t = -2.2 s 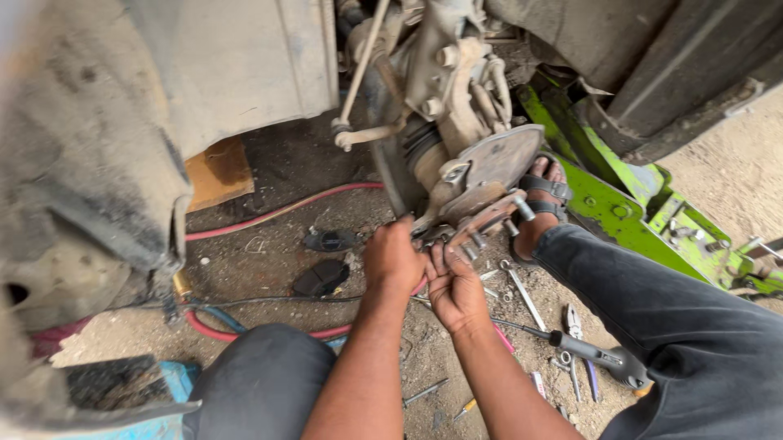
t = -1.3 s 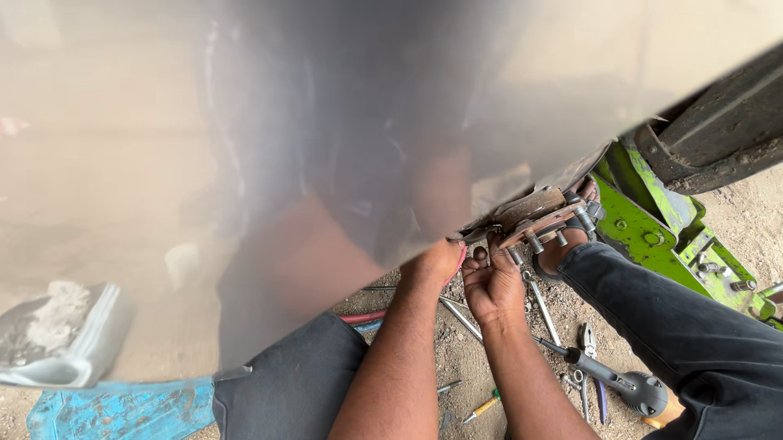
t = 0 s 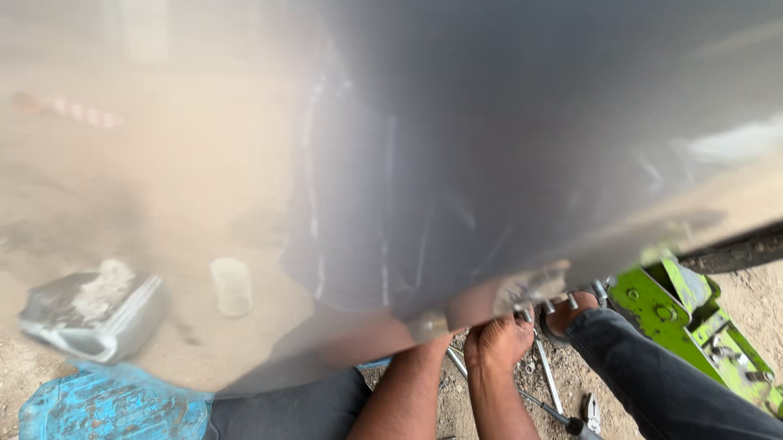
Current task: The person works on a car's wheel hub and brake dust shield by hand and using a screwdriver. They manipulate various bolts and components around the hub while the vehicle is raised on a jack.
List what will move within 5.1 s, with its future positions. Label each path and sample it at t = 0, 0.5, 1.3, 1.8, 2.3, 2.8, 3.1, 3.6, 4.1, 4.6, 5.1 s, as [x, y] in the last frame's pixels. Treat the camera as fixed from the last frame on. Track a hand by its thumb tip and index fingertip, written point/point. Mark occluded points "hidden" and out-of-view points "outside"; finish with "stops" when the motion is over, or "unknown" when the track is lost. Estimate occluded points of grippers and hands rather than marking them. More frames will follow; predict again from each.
left hand: [459, 272]/[450, 262] [462, 264]/[449, 256] [481, 271]/[463, 263] [489, 278]/[468, 271] [500, 289]/[491, 280] [503, 281]/[502, 285] [501, 275]/[497, 277] [502, 276]/[486, 262] [476, 284]/[460, 286] [473, 275]/[463, 272] [473, 279]/[461, 291]
right hand: [495, 291]/[512, 285] [511, 287]/[497, 275] [503, 289]/[501, 284] [495, 293]/[493, 283] [501, 286]/[485, 278] [508, 288]/[516, 276] [503, 292]/[505, 288] [501, 287]/[506, 274] [508, 272]/[505, 270] [510, 279]/[505, 277] [506, 273]/[511, 268]

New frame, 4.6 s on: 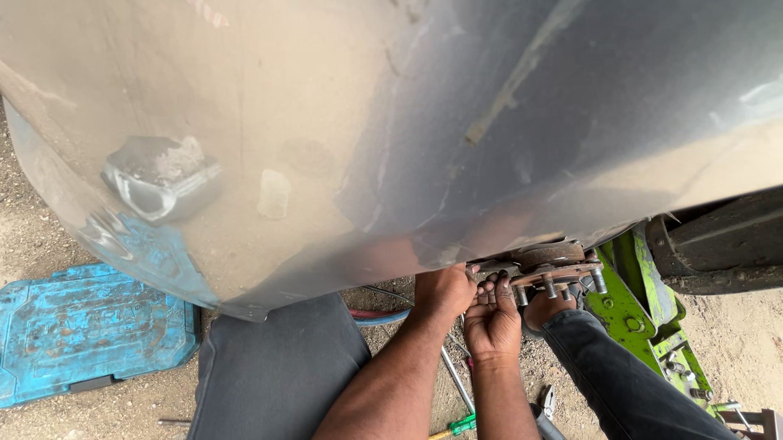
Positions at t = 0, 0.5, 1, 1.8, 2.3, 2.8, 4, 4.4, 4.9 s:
left hand: [473, 269]/[464, 265] [475, 272]/[460, 282] [466, 296]/[473, 267] [481, 310]/[487, 298] [480, 313]/[484, 300] [478, 319]/[479, 305] [479, 314]/[476, 299] [478, 310]/[474, 294] [477, 304]/[471, 288]
right hand: [507, 280]/[503, 278] [505, 274]/[510, 270] [503, 277]/[507, 274] [505, 293]/[507, 286] [499, 294]/[488, 280] [504, 295]/[493, 285] [493, 292]/[493, 284] [495, 289]/[495, 282] [504, 293]/[496, 290]

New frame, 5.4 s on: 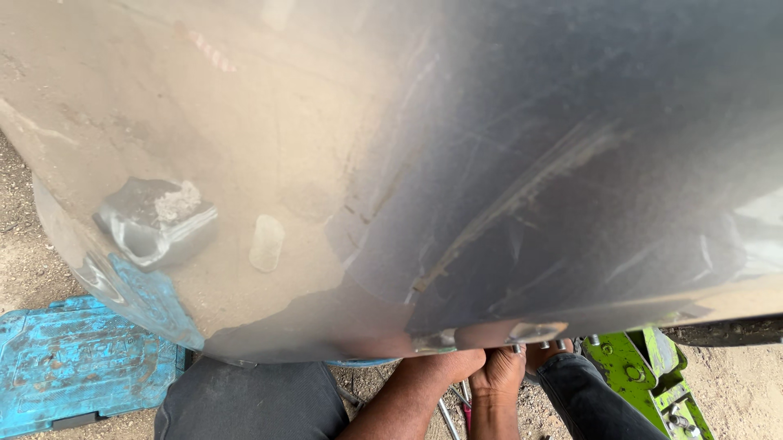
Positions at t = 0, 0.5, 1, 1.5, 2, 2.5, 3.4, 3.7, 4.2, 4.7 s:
green-handled screwdriver with yellow shaft: hidden hidden hidden hidden hidden outside outside outside [494, 392] [477, 375]
left hand: [474, 331]/[466, 314] [473, 326]/[463, 310] [479, 324]/[467, 307] [478, 318]/[465, 303] [488, 310]/[488, 311] [495, 300]/[489, 308] [479, 304]/[478, 303] [482, 297]/[480, 297] [481, 292]/[481, 292] [488, 293]/[489, 294]
right hand: [508, 324]/[502, 322] [498, 323]/[504, 321] [499, 320]/[482, 312] [498, 315]/[483, 310] [489, 313]/[481, 311] [490, 312]/[491, 310] outside outside [506, 417]/[502, 397] [489, 374]/[484, 373]

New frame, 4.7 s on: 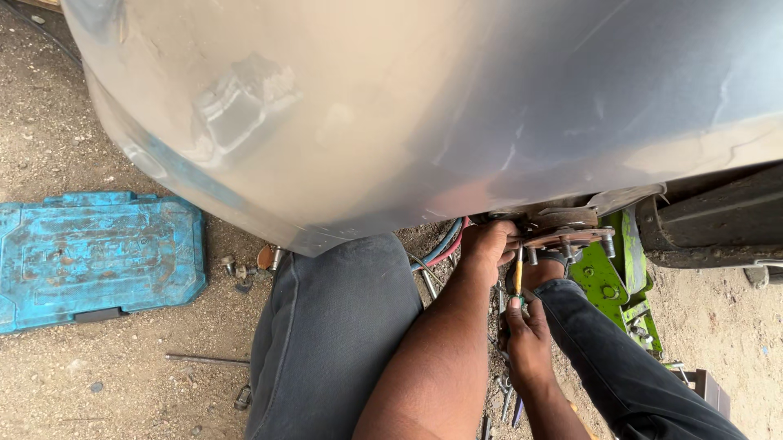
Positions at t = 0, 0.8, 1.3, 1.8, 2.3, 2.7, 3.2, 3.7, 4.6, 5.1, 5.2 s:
right hand: [512, 299]/[506, 299] [516, 295]/[517, 280] [511, 294]/[529, 282] [518, 292]/[517, 273] [536, 291]/[515, 283] [513, 291]/[519, 280] [532, 291]/[512, 286] [509, 293]/[513, 290] [504, 296]/[514, 295] [515, 293]/[511, 290] [515, 294]/[513, 292]

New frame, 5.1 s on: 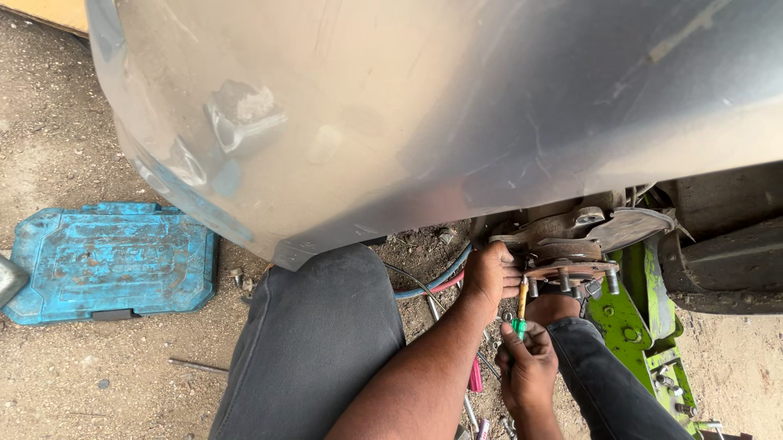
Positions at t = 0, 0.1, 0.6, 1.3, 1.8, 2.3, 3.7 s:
left hand: [507, 252]/[519, 261] [505, 250]/[514, 260] [519, 269]/[520, 268] [515, 274]/[521, 268] [518, 273]/[524, 264] [518, 273]/[522, 267] [509, 268]/[512, 265]

